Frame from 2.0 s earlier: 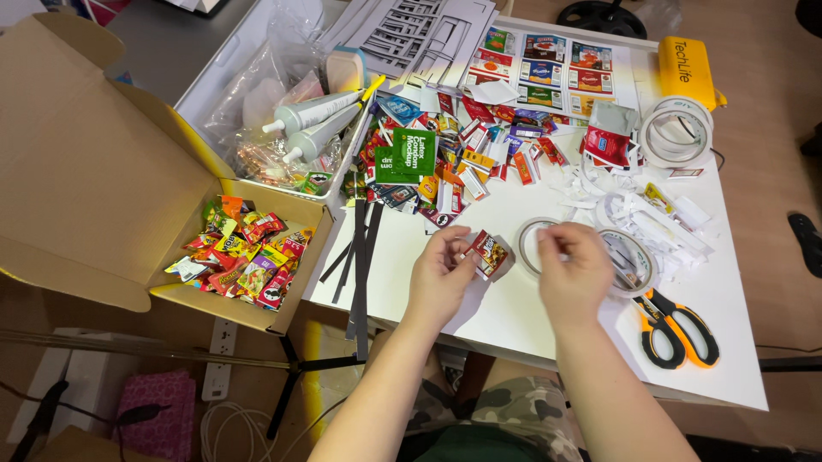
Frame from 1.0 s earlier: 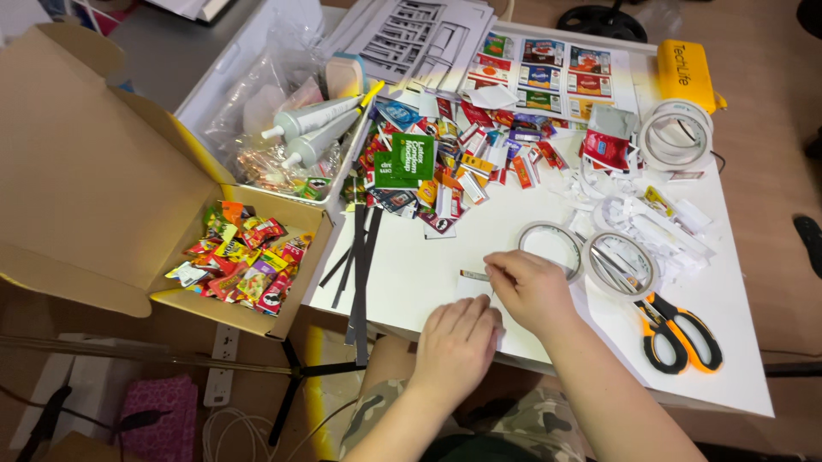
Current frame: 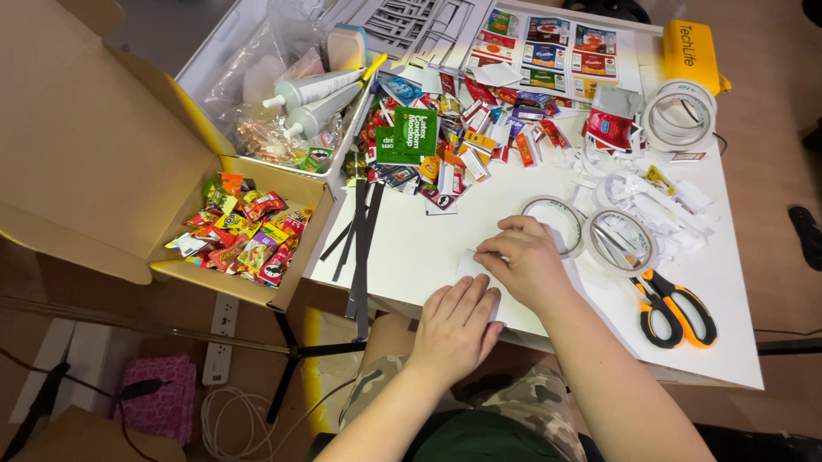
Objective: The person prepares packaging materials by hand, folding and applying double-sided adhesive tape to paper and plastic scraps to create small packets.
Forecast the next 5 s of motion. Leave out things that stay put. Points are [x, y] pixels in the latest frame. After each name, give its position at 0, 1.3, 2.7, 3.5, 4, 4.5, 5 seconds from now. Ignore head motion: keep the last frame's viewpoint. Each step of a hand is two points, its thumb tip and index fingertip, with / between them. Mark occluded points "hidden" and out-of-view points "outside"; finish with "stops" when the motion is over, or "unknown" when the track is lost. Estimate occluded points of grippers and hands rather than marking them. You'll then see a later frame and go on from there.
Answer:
white double-sided tape roll: [620, 241] [620, 241] [620, 241] [620, 241] [619, 241] [648, 225] [621, 248]
left hand: [498, 320]/[494, 291] [498, 319]/[494, 293] [499, 318]/[492, 290] [491, 315]/[489, 299] [480, 306]/[472, 284] [500, 314]/[479, 279] [486, 297]/[464, 264]
right hand: [478, 257]/[481, 253] [507, 242]/[502, 235] [579, 296]/[571, 284] [596, 316]/[607, 334] [618, 280]/[620, 259] [684, 249]/[680, 241] [672, 265]/[655, 257]

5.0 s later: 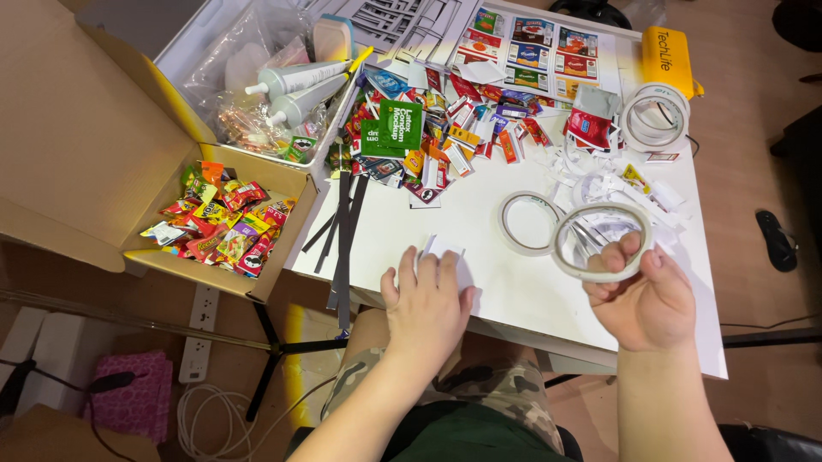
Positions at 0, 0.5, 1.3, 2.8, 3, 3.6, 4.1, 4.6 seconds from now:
small printed paper packet with white back: [446, 257] [438, 257] [438, 257] [438, 257] [438, 257] [438, 257] [449, 259] [457, 277]
white double-sided tape roll: [601, 241] [541, 287] [512, 290] [495, 294] [499, 289] [547, 247] [544, 249] [536, 258]
left hand: [470, 290]/[449, 257] [500, 308]/[502, 280] [485, 320]/[482, 289] [467, 312]/[470, 304] [463, 316]/[458, 300] [447, 290]/[441, 282] [428, 274]/[432, 266] [445, 299]/[432, 280]
right hand: [649, 258]/[633, 251] [587, 298]/[580, 306] [545, 291]/[540, 273] [522, 296]/[474, 288] [496, 295]/[481, 291] [495, 280]/[507, 270] [501, 272]/[516, 254] [479, 283]/[505, 261]

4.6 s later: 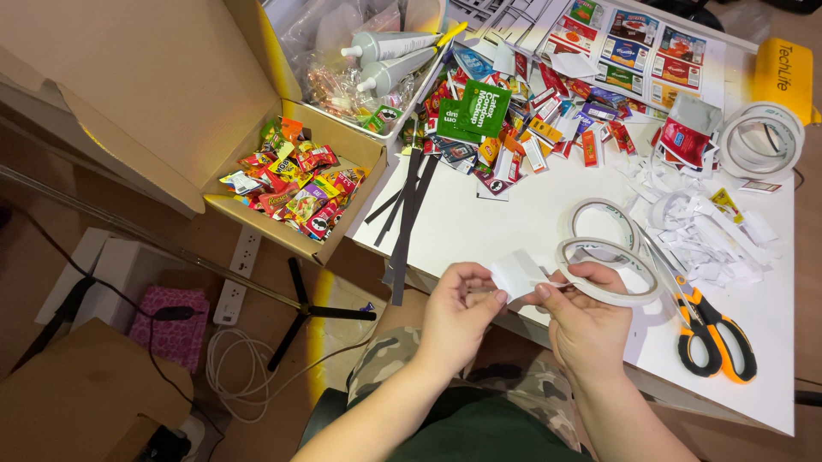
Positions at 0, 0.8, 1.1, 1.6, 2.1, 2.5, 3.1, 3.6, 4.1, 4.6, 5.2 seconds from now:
small printed paper packet with white back: [518, 275] [472, 262] [493, 275] [509, 291] [511, 294] [510, 295] [511, 296] [512, 294] [501, 296] [500, 299] [502, 305]
white double-sided tape roll: [609, 271] [657, 287] [592, 317] [610, 326] [607, 302] [603, 301] [602, 301] [603, 303] [588, 305] [590, 312] [594, 314]
left hand: [501, 295]/[489, 273] [463, 277]/[458, 270] [492, 291]/[484, 279] [504, 305]/[498, 299] [507, 315]/[516, 314] [504, 316]/[516, 317] [507, 316]/[515, 320] [510, 320]/[508, 322] [508, 314]/[514, 290] [508, 316]/[516, 307] [511, 322]/[522, 316]
right hand: [539, 285]/[571, 267] [598, 293]/[622, 280] [531, 355]/[551, 333] [537, 352]/[559, 337] [539, 322]/[559, 310] [536, 321]/[551, 308] [533, 319]/[546, 307] [535, 312]/[548, 300] [524, 320]/[535, 304] stops

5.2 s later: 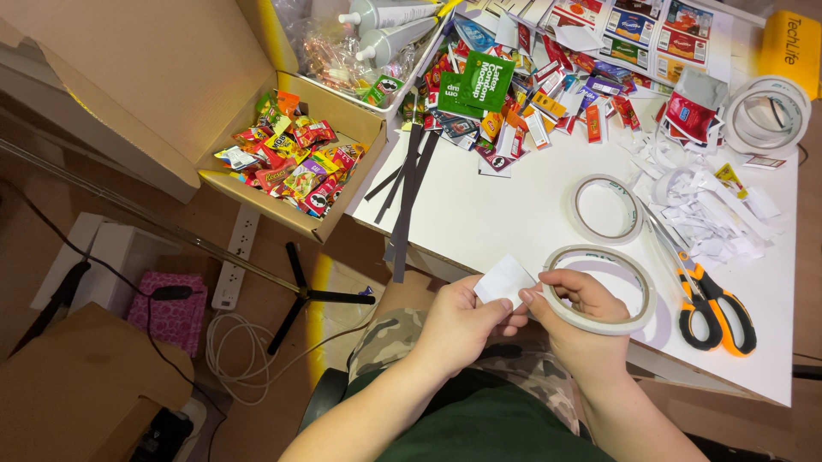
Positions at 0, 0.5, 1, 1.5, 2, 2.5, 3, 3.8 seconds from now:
small printed paper packet with white back: [505, 282] [502, 285] [498, 281] [495, 285] [497, 290] [517, 294] [508, 295] [517, 304]
white double-sided tape roll: [597, 290] [593, 286] [595, 281] [586, 287] [699, 305] [639, 281] [629, 279] [590, 279]
left hand: [513, 299]/[524, 294] [518, 304]/[517, 286] [514, 302]/[509, 302] [507, 301]/[516, 291] [500, 303]/[501, 294] [511, 310]/[511, 328] [490, 292]/[494, 287] [511, 301]/[514, 293]
right hand: [527, 295]/[540, 278] [518, 295]/[535, 278] [520, 297]/[539, 279] [523, 309]/[535, 293] [590, 328]/[617, 313] [541, 299]/[587, 271] [558, 291]/[578, 279] [530, 297]/[546, 289]

